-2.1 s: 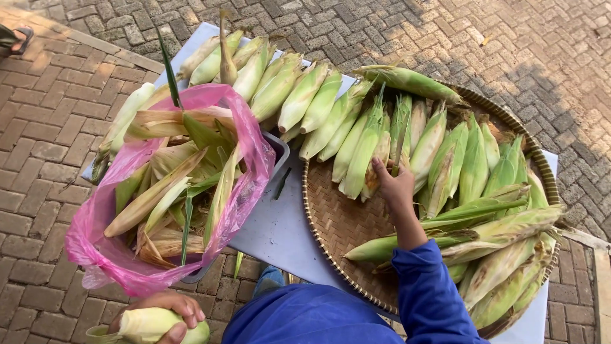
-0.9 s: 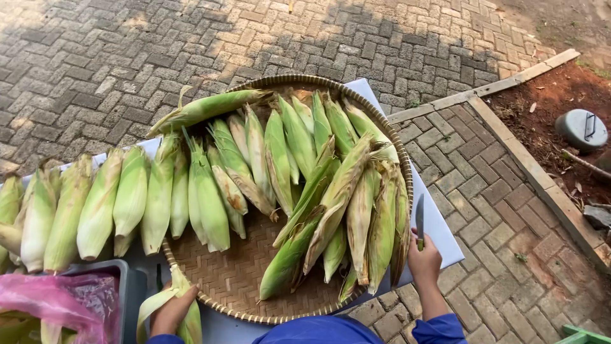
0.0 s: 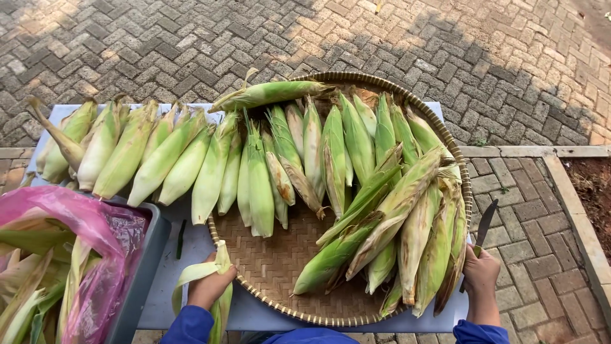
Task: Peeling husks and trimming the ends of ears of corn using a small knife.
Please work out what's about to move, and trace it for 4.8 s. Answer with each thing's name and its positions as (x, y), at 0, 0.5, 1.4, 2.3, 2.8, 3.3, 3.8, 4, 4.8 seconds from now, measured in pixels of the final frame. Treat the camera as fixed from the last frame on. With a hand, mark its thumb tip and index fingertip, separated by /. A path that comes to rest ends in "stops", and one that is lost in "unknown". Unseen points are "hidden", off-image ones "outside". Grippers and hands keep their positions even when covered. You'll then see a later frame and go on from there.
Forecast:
pale green ear of corn: (221, 296) (239, 306) (182, 303) (184, 289) (188, 293) (191, 287) stops
knife with olive handle: (480, 237) (498, 198) (241, 277) (238, 269) (237, 264) (228, 258) (234, 263) (225, 254) (233, 266)
round woven tray of corn: (336, 199) (355, 185) (374, 171) stops
left hand: (236, 268)/(226, 254) (261, 269)/(250, 264) (226, 268)/(213, 256) (219, 262)/(212, 252) (224, 268)/(213, 259) (225, 265)/(216, 258) stops
right hand: (465, 241)/(461, 242) (484, 205)/(479, 210) (253, 287)/(255, 277) (252, 277)/(248, 264) (253, 273)/(254, 271) (249, 271)/(249, 268) (249, 271)/(249, 267) (245, 265)/(245, 261) (240, 274)/(247, 276)

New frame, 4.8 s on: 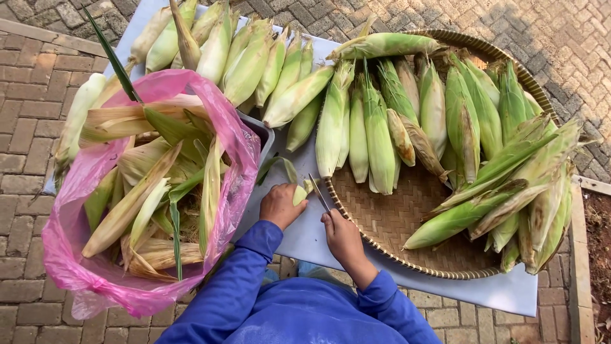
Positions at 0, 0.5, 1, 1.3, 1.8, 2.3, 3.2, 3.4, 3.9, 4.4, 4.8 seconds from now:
pale green ear of corn: (270, 214) (297, 210) (282, 225) (276, 192) (285, 196) (280, 218) (280, 231) (283, 229) (285, 208) (289, 217) (278, 213)
knife with olive handle: (326, 207) (372, 249) stops
yellow-green corn husk: hidden hidden hidden hidden (297, 162) (257, 153) (167, 175) stops
long light green corn husk: hidden hidden hidden hidden hidden hidden hidden hidden (297, 218) (326, 192) (122, 212)
corn stalk stub with husk strip: (305, 184) (314, 177) (312, 176) (269, 161) (269, 161) (269, 161) hidden hidden hidden hidden hidden
left hand: (306, 202)/(296, 191) (310, 206)/(299, 181) (279, 195)/(272, 176) (250, 172)/(248, 155) (290, 203)/(267, 164) (288, 224)/(272, 195) (282, 252)/(271, 186) (288, 254)/(281, 187) (298, 217)/(270, 186) (290, 220)/(271, 186) (263, 213)/(250, 187)
right hand: (325, 216)/(327, 220) (343, 214)/(344, 193) (316, 182)/(313, 168) (272, 211)/(285, 159) (307, 152)/(310, 134) (280, 126)/(280, 111) (288, 223)/(277, 212) (289, 211)/(287, 211) (314, 184)/(312, 183) (327, 172)/(325, 166) (175, 165)/(129, 123)

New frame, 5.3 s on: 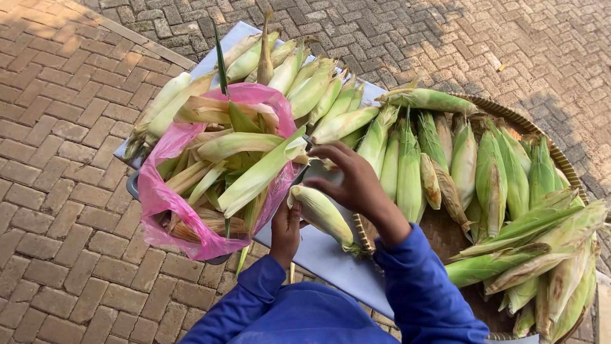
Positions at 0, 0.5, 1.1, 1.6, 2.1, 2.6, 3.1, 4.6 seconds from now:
pale green ear of corn: (323, 216) (356, 213) (369, 196) (402, 187) (415, 173) (405, 187) (398, 187) (284, 229)
knife with olive handle: (409, 252) (409, 252) (409, 252) (409, 252) (409, 252) (409, 252) hidden (336, 229)
pale cream corn husks: hidden (344, 207) (345, 198) (334, 180) (273, 150) (213, 183) (219, 171) (219, 171)
left hand: (296, 204)/(301, 191) (342, 195)/(339, 166) (336, 156)/(338, 148) (333, 144)/(329, 130) (262, 149)/(260, 138) (256, 216)/(235, 203) (329, 290)/(325, 262) (323, 224)/(312, 212)
right hand: (307, 188)/(311, 152) (362, 215)/(357, 194) (381, 200)/(363, 186) (412, 183)/(387, 157) (424, 186)/(410, 117) (414, 191)/(404, 139) (457, 179)/(425, 161) (341, 247)/(342, 243)

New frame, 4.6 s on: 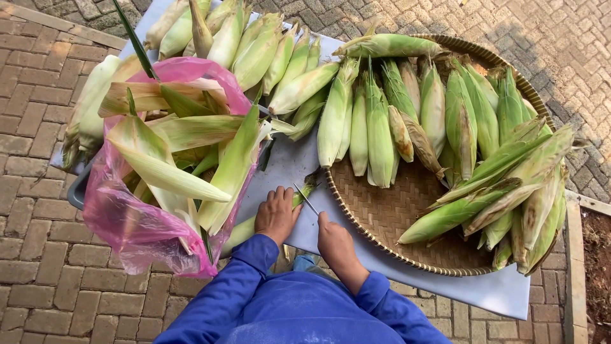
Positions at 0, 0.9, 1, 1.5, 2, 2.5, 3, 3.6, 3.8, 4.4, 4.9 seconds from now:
pale green ear of corn: (263, 220) (252, 219) (254, 220) (255, 216) (257, 218) (268, 219) (270, 249) (241, 298) (198, 295) (284, 195) (336, 166)
knife with olive handle: (315, 210) (306, 208) (304, 206) (303, 200) (320, 216) (378, 221) stops
corn tip with dark silk: (307, 189) (302, 191) (302, 194) (301, 191) (306, 191) (309, 191) (316, 208) (347, 171) (296, 169) (183, 162) (183, 162)
left hand: (301, 207)/(288, 197) (298, 207)/(292, 200) (299, 205)/(292, 200) (300, 205)/(293, 197) (300, 202)/(292, 192) (299, 206)/(295, 194) (311, 224)/(306, 214) (276, 294)/(285, 288) (236, 263)/(252, 254) (259, 155)/(249, 126) (309, 133)/(303, 115)
right hand: (323, 226)/(324, 222) (316, 222)/(316, 219) (315, 224)/(315, 220) (312, 215)/(312, 212) (323, 228)/(328, 231) (323, 226)/(330, 184) (309, 220)/(315, 221) (342, 182)/(342, 202) (182, 160)/(170, 133) (333, 201)/(286, 214) (361, 195)/(329, 203)

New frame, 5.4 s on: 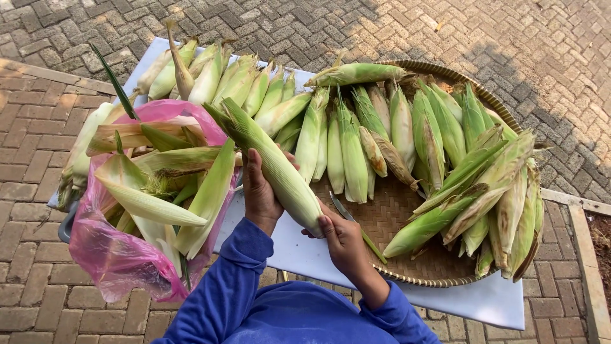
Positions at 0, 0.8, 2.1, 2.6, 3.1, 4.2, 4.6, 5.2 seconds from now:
pale green ear of corn: (277, 170) (284, 188) (321, 142) stops
green ear of corn with browned husk: (358, 75) (358, 75) (351, 84) (347, 83) (403, 152) (334, 191) (226, 229) (254, 249)
small knife with bright green handle: hidden hidden hidden hidden hidden (250, 218) (272, 220) (299, 222)
left hand: (250, 152)/(275, 147) (286, 188)/(276, 170) (309, 95)/(306, 75) (326, 74)/(320, 71) (382, 127)/(391, 106) (261, 253)/(256, 239) (247, 257)/(235, 226) (264, 260)/(253, 222)
right hand: (320, 217)/(313, 197) (315, 223)/(312, 208) (368, 259)/(365, 250) unknown

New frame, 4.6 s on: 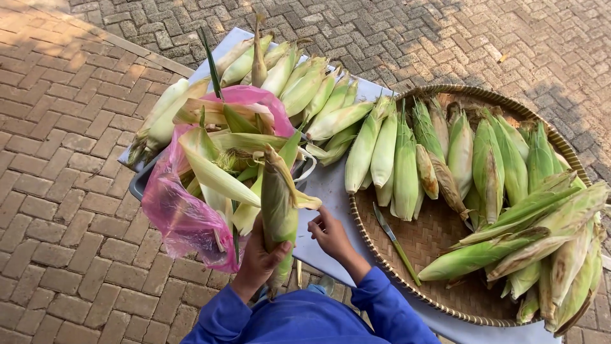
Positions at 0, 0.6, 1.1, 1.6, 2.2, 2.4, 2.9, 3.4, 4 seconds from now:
green ear of corn with browned husk: (280, 212) (300, 235) (309, 235) (313, 260) (288, 235) (292, 234) (287, 231) (289, 233) (298, 243)
small knife with bright green handle: (309, 215) (334, 223) (356, 219) (399, 194) (348, 230) (333, 229) (331, 240) (333, 247) (326, 251)
left hand: (291, 243)/(281, 212) (305, 250)/(296, 212) (316, 248)/(309, 215) (302, 275)/(321, 246) (308, 237)/(304, 214) (310, 238)/(307, 218) (315, 235)/(312, 219) (318, 234)/(313, 222) (315, 246)/(310, 235)
right hand: (308, 226)/(310, 219) (331, 239)/(338, 219) (337, 224)/(345, 215) (393, 196)/(394, 194) (351, 240)/(353, 233) (337, 241)/(341, 237) (330, 249)/(338, 249) (333, 253)/(339, 251) (327, 260)/(334, 252)

